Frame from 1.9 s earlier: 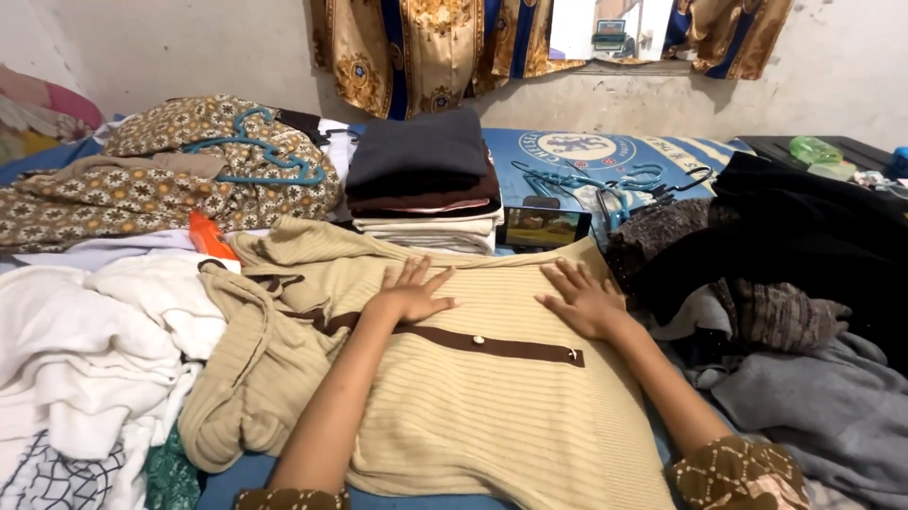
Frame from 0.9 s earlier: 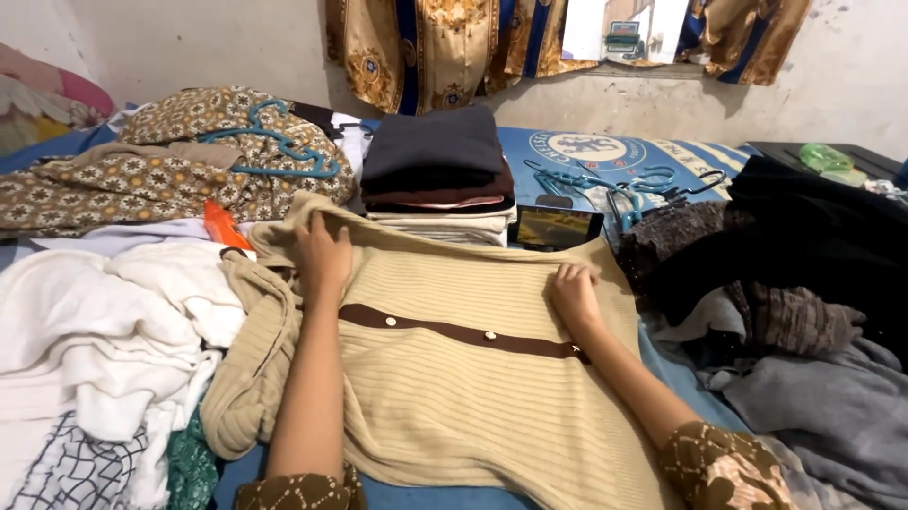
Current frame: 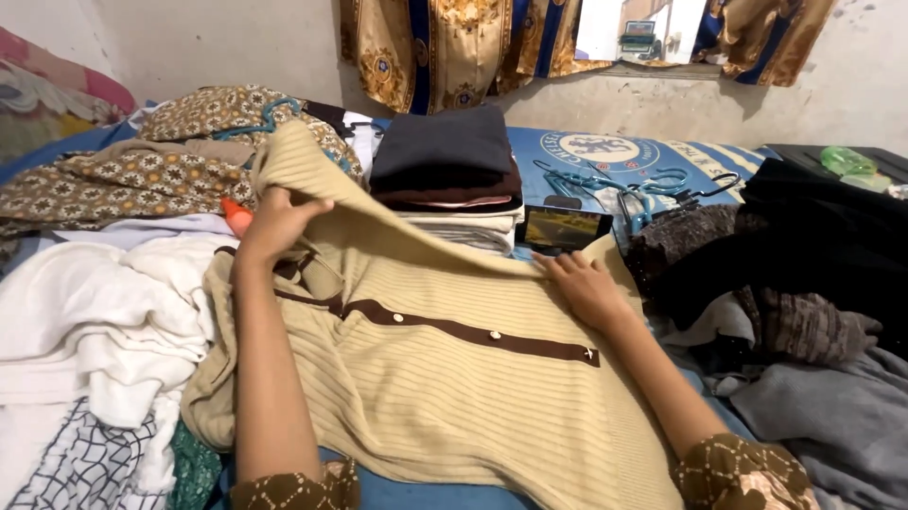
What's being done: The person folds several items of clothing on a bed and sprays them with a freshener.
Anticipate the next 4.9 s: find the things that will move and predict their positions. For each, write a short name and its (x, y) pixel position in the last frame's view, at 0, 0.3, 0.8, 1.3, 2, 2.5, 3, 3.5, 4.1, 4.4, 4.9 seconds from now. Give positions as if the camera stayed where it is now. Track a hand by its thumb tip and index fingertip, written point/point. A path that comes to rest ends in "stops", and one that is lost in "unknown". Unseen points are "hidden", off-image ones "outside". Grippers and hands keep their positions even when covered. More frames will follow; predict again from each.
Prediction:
left hand: (326, 198)/(316, 173) (289, 219)/(273, 247) (278, 188)/(286, 203) (254, 182)/(282, 187) (260, 279)/(233, 272) (438, 270)/(431, 265) (442, 274)/(419, 257) (526, 333)/(524, 319) (517, 340)/(524, 335) (513, 341)/(517, 339) (512, 340)/(515, 337)
right hand: (559, 286)/(534, 251) (565, 283)/(557, 266) (606, 254)/(605, 244) (613, 258)/(614, 244) (586, 281)/(585, 277) (572, 271)/(595, 279) (576, 277)/(592, 287) (580, 300)/(576, 294) (604, 352)/(607, 347) (602, 364)/(603, 357) (611, 360)/(612, 353)

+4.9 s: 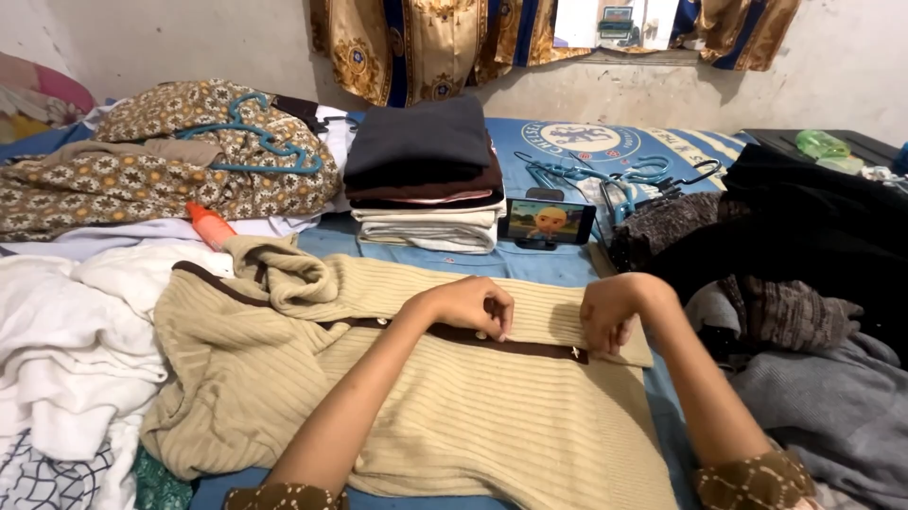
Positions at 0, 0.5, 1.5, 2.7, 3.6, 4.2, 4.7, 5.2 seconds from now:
left hand: (498, 338)/(500, 334) (494, 298)/(493, 301) (319, 222)/(288, 199) (189, 122)/(171, 114) (277, 240)/(264, 250) (281, 244)/(263, 252) (239, 230)/(241, 244) (237, 243)/(230, 238)
right hand: (597, 353)/(599, 347) (576, 295)/(568, 296) (552, 252)/(571, 264) (540, 282)/(548, 287) stops

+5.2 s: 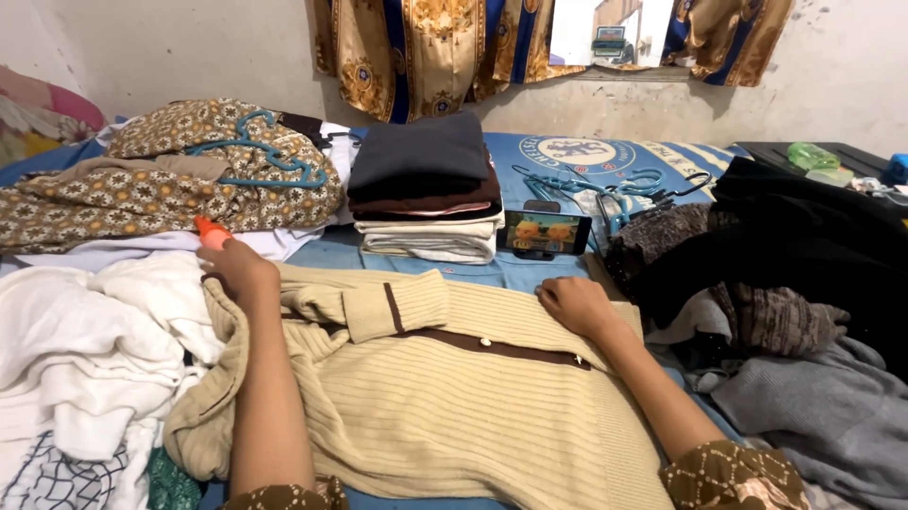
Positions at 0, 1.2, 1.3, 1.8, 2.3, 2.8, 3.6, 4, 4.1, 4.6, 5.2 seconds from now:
left hand: (245, 254)/(238, 250) (244, 239)/(237, 231) (247, 237)/(239, 229) (249, 252)/(232, 237) (381, 265)/(381, 263) (382, 273)/(376, 269) (170, 227)/(152, 225) (268, 232)/(237, 210) (304, 233)/(283, 192) (363, 307)/(372, 296) (123, 223)/(95, 218)
right hand: (538, 291)/(546, 296) (575, 273)/(593, 289) (570, 285)/(588, 297) (549, 279)/(548, 269) (504, 307)/(510, 300) stops

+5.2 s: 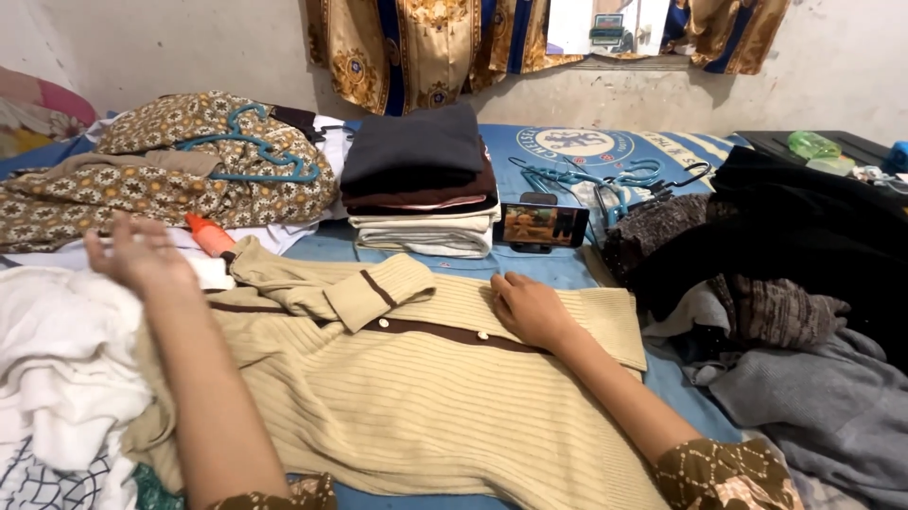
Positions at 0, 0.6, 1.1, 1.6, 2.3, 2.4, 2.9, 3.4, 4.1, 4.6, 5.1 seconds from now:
left hand: (112, 218)/(83, 214) (197, 224)/(136, 206) (259, 213)/(255, 189) (294, 221)/(223, 196) (327, 270)/(327, 276) (330, 280)/(335, 284) (165, 219)/(87, 219) (182, 210)/(172, 205) (419, 268)/(399, 288) (302, 215)/(316, 227) (179, 221)/(181, 225)
right hand: (495, 300)/(499, 290) (495, 298)/(499, 288) (401, 339)/(379, 288) (414, 335)/(395, 302) (519, 225)/(500, 198) (520, 250)/(502, 233) (526, 318)/(507, 302) (510, 317)/(505, 304) (504, 333)/(508, 307) stops

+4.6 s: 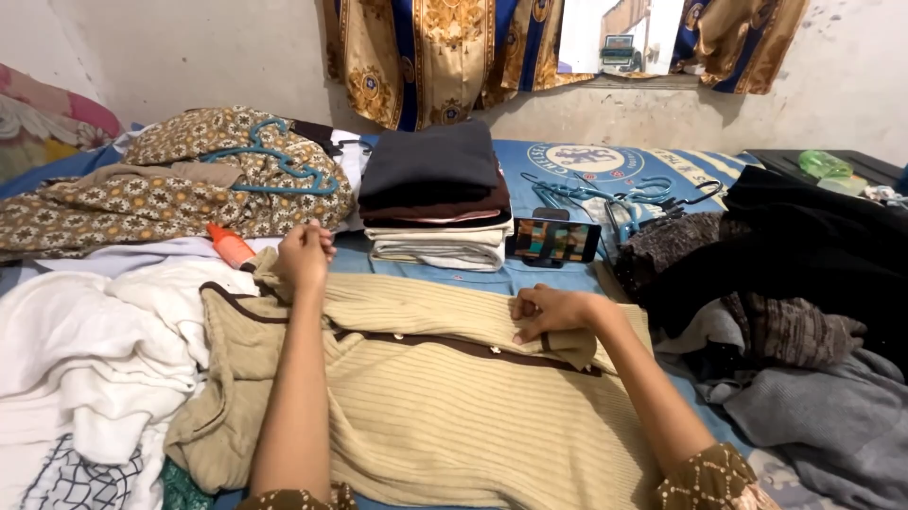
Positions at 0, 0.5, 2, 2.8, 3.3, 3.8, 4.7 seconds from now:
left hand: (315, 221)/(327, 233) (193, 225)/(195, 229) (348, 271)/(348, 263) (328, 279)/(331, 270) (295, 255)/(304, 263) (301, 265)/(296, 263) (275, 242)/(251, 237)
right hand: (513, 344)/(518, 318) (513, 341)/(519, 315) (576, 378)/(553, 360) (540, 399)/(534, 350) (567, 341)/(562, 336) (573, 316)/(577, 320) (586, 311)/(582, 321)

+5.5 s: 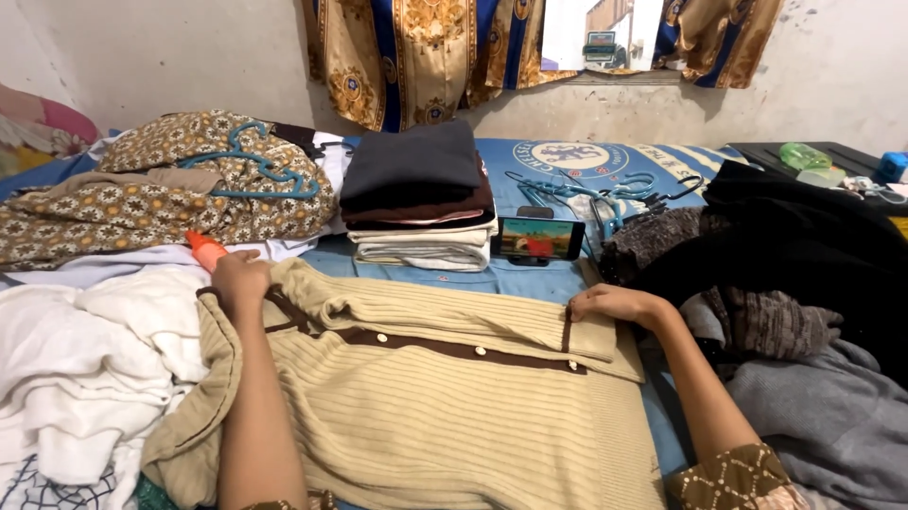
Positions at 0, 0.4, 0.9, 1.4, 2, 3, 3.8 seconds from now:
left hand: (267, 262)/(255, 254) (224, 232)/(223, 235) (211, 247)/(210, 242) (222, 248)/(229, 230) (213, 246)/(217, 244) (247, 291)/(211, 276) (261, 239)/(262, 234)
right hand: (572, 314)/(573, 324) (572, 316)/(575, 326) (569, 313)/(569, 323) (572, 314)/(570, 321) (571, 309)/(571, 321) (571, 314)/(569, 324) (570, 341)/(571, 318)

